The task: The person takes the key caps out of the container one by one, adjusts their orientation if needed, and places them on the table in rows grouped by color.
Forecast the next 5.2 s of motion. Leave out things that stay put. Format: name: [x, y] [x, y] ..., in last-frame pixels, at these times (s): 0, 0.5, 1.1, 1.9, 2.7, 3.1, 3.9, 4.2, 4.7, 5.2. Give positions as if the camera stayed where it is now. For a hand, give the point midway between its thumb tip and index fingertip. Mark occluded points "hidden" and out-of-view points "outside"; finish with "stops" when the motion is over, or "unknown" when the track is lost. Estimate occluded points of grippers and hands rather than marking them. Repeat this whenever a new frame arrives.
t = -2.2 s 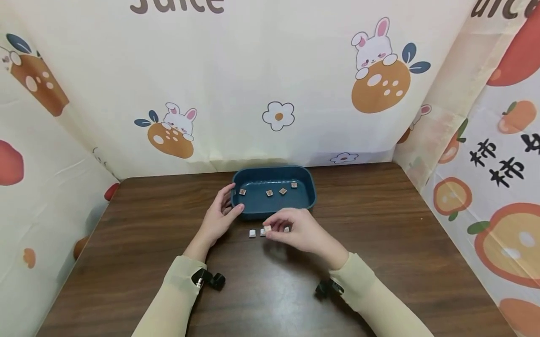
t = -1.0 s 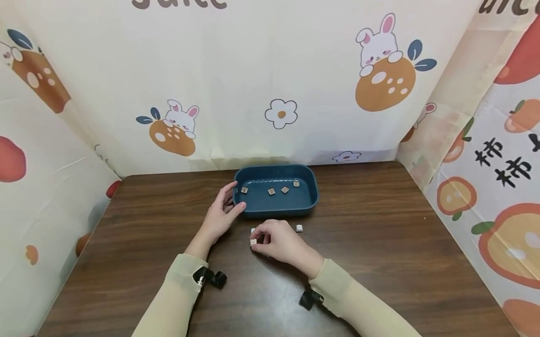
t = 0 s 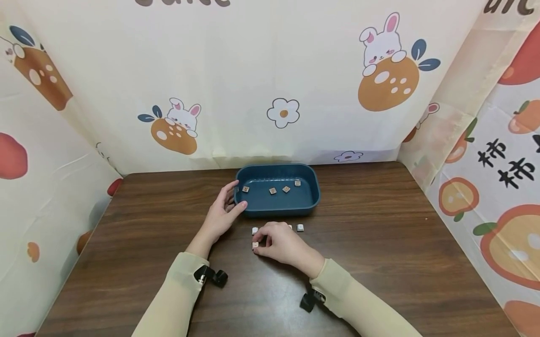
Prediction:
pink keycap: [246, 189] [246, 189] [246, 189] [246, 189] [246, 190] [247, 190] [248, 183] [254, 183] [264, 184] [270, 190]
right hand: [252, 248] [252, 248] [255, 239] [246, 186] [243, 191] [243, 192] [245, 184] [252, 183] [261, 186] [269, 192]

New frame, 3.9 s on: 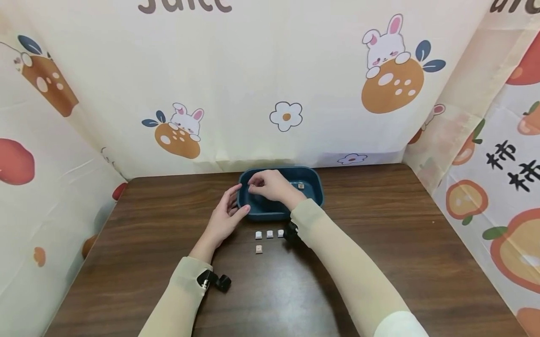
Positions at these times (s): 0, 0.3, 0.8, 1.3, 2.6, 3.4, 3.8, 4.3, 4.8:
pink keycap: [251, 186] [257, 186] [267, 188] [273, 193] [287, 217] [278, 235] [274, 243] [269, 247] [269, 248]
right hand: [248, 187] [255, 186] [264, 189] [272, 196] [284, 221] [276, 240] [270, 247] [266, 252] [266, 252]

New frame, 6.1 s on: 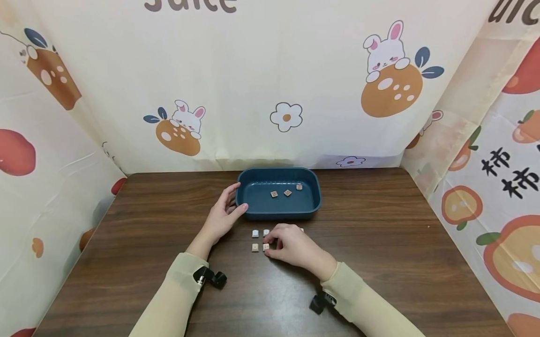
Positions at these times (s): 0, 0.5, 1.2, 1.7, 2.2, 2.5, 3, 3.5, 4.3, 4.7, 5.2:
right hand: [264, 250] [268, 240] [271, 188] [270, 187] [271, 193] [271, 193] [271, 194] [271, 196] [269, 193] [267, 189] [275, 194]

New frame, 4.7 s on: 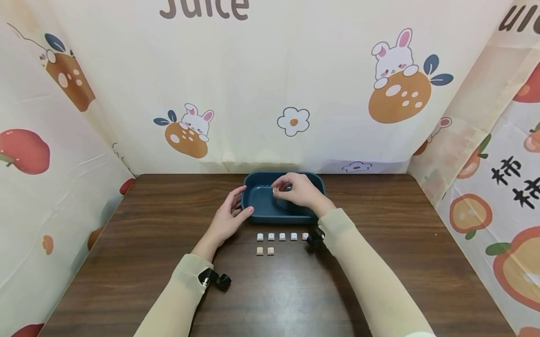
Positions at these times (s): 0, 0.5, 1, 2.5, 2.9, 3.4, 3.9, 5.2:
pink keycap: [276, 190] [285, 195] [291, 209] [286, 242] [282, 249] stops
right hand: [273, 192] [281, 197] [290, 211] [285, 246] [281, 253] [280, 255] [281, 254] [287, 236]

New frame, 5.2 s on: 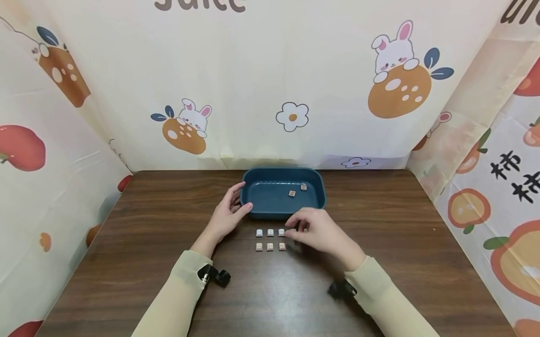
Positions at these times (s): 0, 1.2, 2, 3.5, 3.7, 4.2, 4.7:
pink keycap: [292, 193] [292, 193] [291, 193] [287, 186] [287, 187] [293, 194] [298, 205]
right hand: [286, 232] [288, 191] [288, 194] [284, 188] [284, 188] [291, 197] [297, 208]

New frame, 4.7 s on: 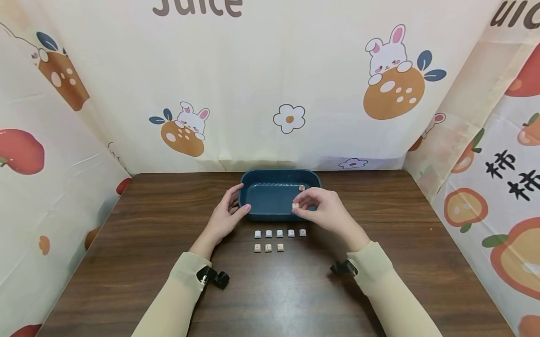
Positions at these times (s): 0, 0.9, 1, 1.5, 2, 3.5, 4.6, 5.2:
pink keycap: [295, 206] [294, 243] [292, 245] stops
right hand: [294, 209] [291, 247] [290, 249] [290, 248] [290, 249] [291, 249] [294, 197] [290, 187]

